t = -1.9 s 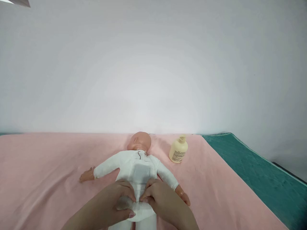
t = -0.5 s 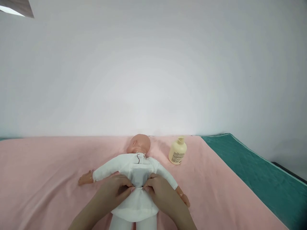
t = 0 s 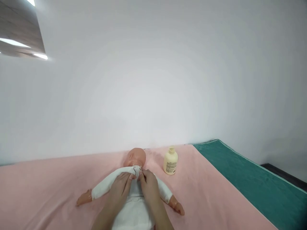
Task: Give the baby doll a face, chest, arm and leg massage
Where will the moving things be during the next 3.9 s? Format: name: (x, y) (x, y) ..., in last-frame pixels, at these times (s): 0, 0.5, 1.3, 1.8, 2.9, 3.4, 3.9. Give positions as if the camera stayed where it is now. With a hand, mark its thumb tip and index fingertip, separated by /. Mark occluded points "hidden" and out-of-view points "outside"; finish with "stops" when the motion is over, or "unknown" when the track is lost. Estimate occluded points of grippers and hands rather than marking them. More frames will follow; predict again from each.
left hand: (131, 178)/(135, 179) (130, 183)/(134, 184) (129, 182)/(133, 178) (127, 184)/(133, 178) outside/(132, 228) (125, 224)/(132, 213) (127, 207)/(133, 210)
right hand: (143, 171)/(139, 178) (140, 178)/(136, 185) (139, 180)/(135, 179) (138, 180)/(133, 178) unknown

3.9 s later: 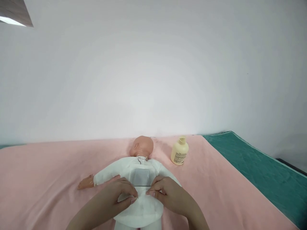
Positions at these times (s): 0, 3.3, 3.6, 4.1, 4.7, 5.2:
left hand: (133, 198)/(139, 200) (139, 170)/(138, 161) (139, 172)/(137, 162) unknown
right hand: (152, 191)/(147, 200) (142, 172)/(142, 163) (141, 172)/(142, 163) (141, 170)/(140, 165) stops

